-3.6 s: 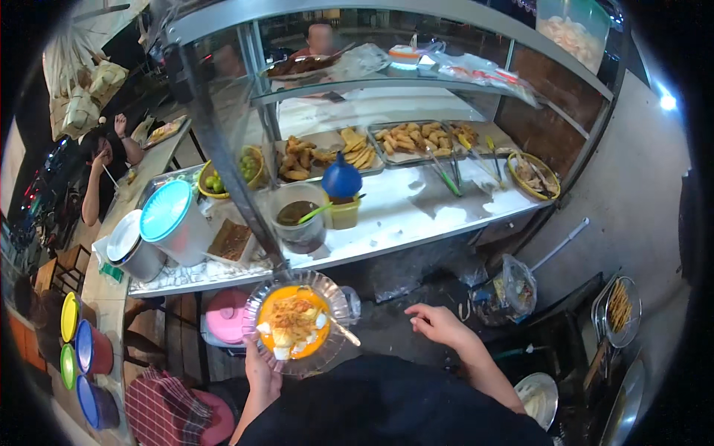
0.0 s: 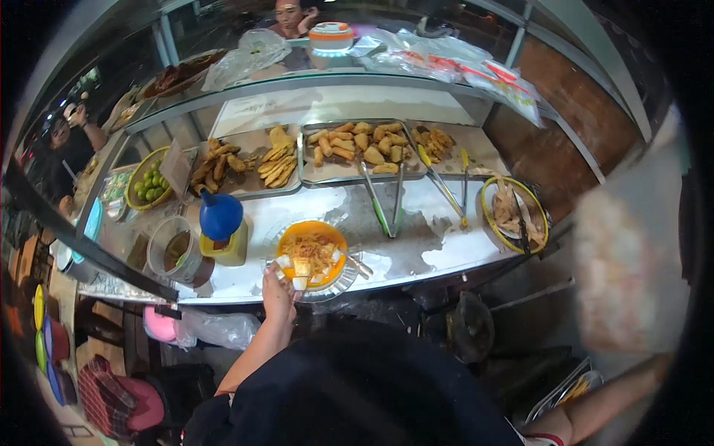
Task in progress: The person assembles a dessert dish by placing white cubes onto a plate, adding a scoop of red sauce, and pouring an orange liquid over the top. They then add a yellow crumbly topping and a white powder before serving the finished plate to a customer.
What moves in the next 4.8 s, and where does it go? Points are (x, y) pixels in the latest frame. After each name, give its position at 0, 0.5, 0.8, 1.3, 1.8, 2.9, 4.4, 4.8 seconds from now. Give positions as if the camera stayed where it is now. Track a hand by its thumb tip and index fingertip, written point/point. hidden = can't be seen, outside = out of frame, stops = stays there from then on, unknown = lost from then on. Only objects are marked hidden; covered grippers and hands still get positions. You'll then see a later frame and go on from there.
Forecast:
glass plate of food in orange sauce: (314, 256) (294, 268) (285, 264) (256, 285) (244, 292) (247, 293) (259, 294) (271, 285)
large clear plastic cracker tub: hidden (458, 245) (438, 232) (439, 223) stops
round green ribbed lid: hidden (482, 206) (461, 204) (455, 194) stops
yellow-tipped metal tongs: (451, 187) (459, 180) (464, 175) (472, 168) (478, 170) (471, 158) (459, 172) (474, 156)
left hand: (267, 267)/(279, 262) (243, 280)/(254, 272) (239, 285)/(248, 276) (242, 291)/(239, 287) (241, 286)/(238, 283) (234, 300)/(234, 296) (231, 312)/(235, 304) (241, 308)/(246, 299)

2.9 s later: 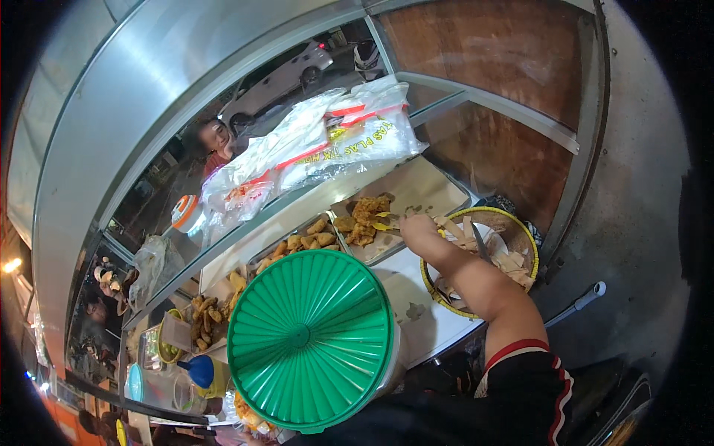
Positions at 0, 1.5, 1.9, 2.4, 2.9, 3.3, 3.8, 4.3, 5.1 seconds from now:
glass plate of food in orange sauce: (250, 415) (259, 414) (263, 407) (277, 390) (282, 383) (287, 379) (293, 377) (283, 382) (255, 396)
yellow-tipped metal tongs: (393, 222) (384, 248) (391, 221) (431, 237) (210, 407) (196, 419) (199, 412) (149, 429) hidden
flat fried fritter: hidden hidden (367, 223) (408, 197) (290, 202) (250, 368) (258, 382) stops
left hand: (240, 422)/(246, 416) (239, 430)/(247, 423) (242, 428)/(251, 419) (246, 418)/(255, 407) (242, 404)/(253, 395) (245, 394)/(258, 387) (240, 389)/(263, 384) (232, 392)/(257, 388) (241, 421)/(228, 410)
right hand: (408, 228)/(407, 223) (401, 231)/(402, 230) (417, 229)/(416, 224) (484, 243)/(476, 235) (386, 423)/(403, 354) (271, 438)/(264, 415) (253, 412)/(239, 398) (245, 439)/(205, 407) (455, 228)/(455, 213)

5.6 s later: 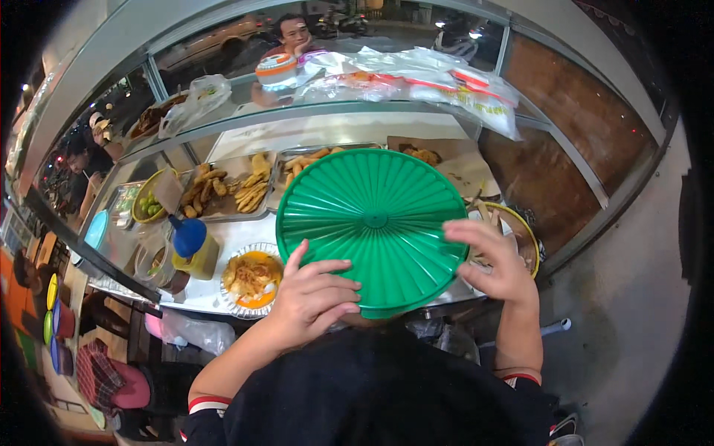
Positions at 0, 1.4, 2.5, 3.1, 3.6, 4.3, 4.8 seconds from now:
large clear plastic cracker tub: (371, 262) (379, 233) (354, 245) stops
round green ribbed lid: (374, 229) (380, 108) (450, 71) stops
handful of pink-edged white crackers: hidden hidden hidden hidden hidden (234, 260) (251, 289)
left hand: (357, 308)/(355, 300) (332, 280)/(290, 223) (241, 312)/(237, 307) (247, 306)/(248, 297) (218, 309)/(221, 302) (205, 278)/(210, 263) (214, 291)/(219, 279)
right hand: (463, 271)/(454, 236) (501, 160)/(481, 135) (357, 283)/(348, 273) (362, 269)/(361, 262) (363, 255)/(366, 252) (223, 267)/(225, 246) (241, 289)/(246, 255)

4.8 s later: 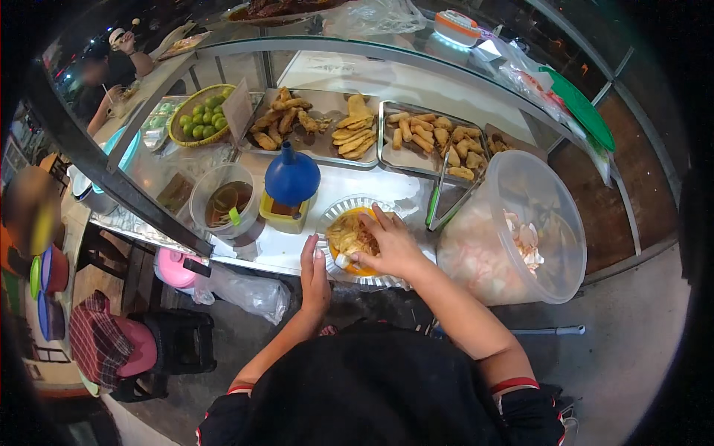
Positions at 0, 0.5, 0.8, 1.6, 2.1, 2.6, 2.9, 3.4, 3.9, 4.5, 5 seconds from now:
glass plate of food in orange sauce: (357, 241) (357, 241) (365, 245) (362, 245) (364, 245) (368, 245) (374, 244) (372, 246) (393, 238) (384, 242) (356, 269)
handful of pink-edged white crackers: (374, 256) (384, 272) stops
handful of pink-edged white crackers: hidden hidden hidden hidden hidden (519, 199) (524, 147) (380, 249) (395, 245) stops
left hand: (318, 253)/(317, 237) (332, 274)/(318, 262) (357, 274)/(342, 263) (365, 277)/(343, 257) (360, 279)/(339, 257) (354, 286)/(335, 262) (351, 287)/(336, 259) (352, 284)/(345, 253) (363, 283)/(348, 250) (366, 294)/(344, 262) (328, 316)/(316, 279)
right hand: (357, 255)/(366, 214) (522, 194)/(523, 172) (492, 231)/(492, 207) (477, 223)/(475, 211) (493, 237)/(488, 232) (517, 211)/(515, 203) (514, 164)/(510, 147) (386, 263)/(373, 213) (491, 215)/(486, 194) (465, 242)/(458, 232) (533, 186)/(529, 178)

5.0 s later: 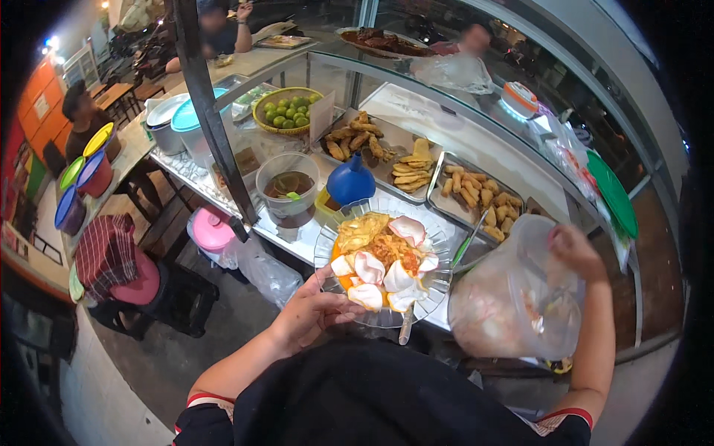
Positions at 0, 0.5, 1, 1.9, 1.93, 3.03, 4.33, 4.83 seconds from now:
glass plate of food in orange sauce: (383, 263) (261, 281) (151, 240) (138, 121) (140, 117) (283, 65) (368, 63) (368, 63)
handful of pink-edged white crackers: (557, 239) (214, 257) (116, 220) (153, 104) (153, 104) hidden hidden hidden
left hand: (344, 297)/(344, 268) (224, 306)/(240, 275) (140, 274)/(148, 250) (117, 142)/(131, 131) (119, 136)/(134, 125) (184, 73)/(196, 66) (141, 128)/(140, 123) (135, 126)/(138, 121)
right hand: (549, 248)/(547, 241) (250, 271)/(235, 235) (127, 223)/(125, 205) (177, 108)/(176, 114) (178, 104)/(177, 110) (302, 64)/(299, 66) (338, 61)/(344, 65) (307, 73)/(311, 70)

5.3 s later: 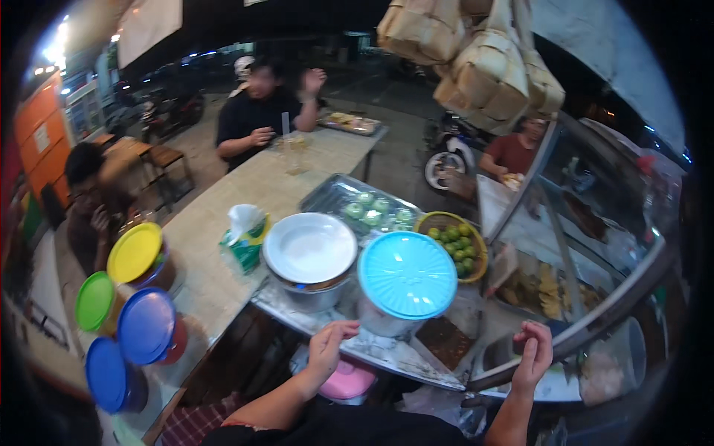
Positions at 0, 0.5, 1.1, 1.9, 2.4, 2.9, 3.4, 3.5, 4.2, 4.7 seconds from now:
left hand: (338, 327)/(354, 333) (362, 328)/(360, 335) (367, 334)/(360, 338) (373, 337)/(365, 339) (374, 342)/(368, 342) (373, 351)/(364, 350) (371, 349)/(361, 349) (370, 348)/(362, 349) (352, 326)/(346, 331) (447, 445)/outside
right hand: (536, 338)/(531, 326) (599, 333)/(625, 324) (633, 304)/(662, 301) (647, 309)/(653, 306) (645, 307)/(649, 304) (647, 312)/(657, 317) (644, 307)/(653, 312) (645, 305)/(652, 309) (607, 347)/(635, 329) outside

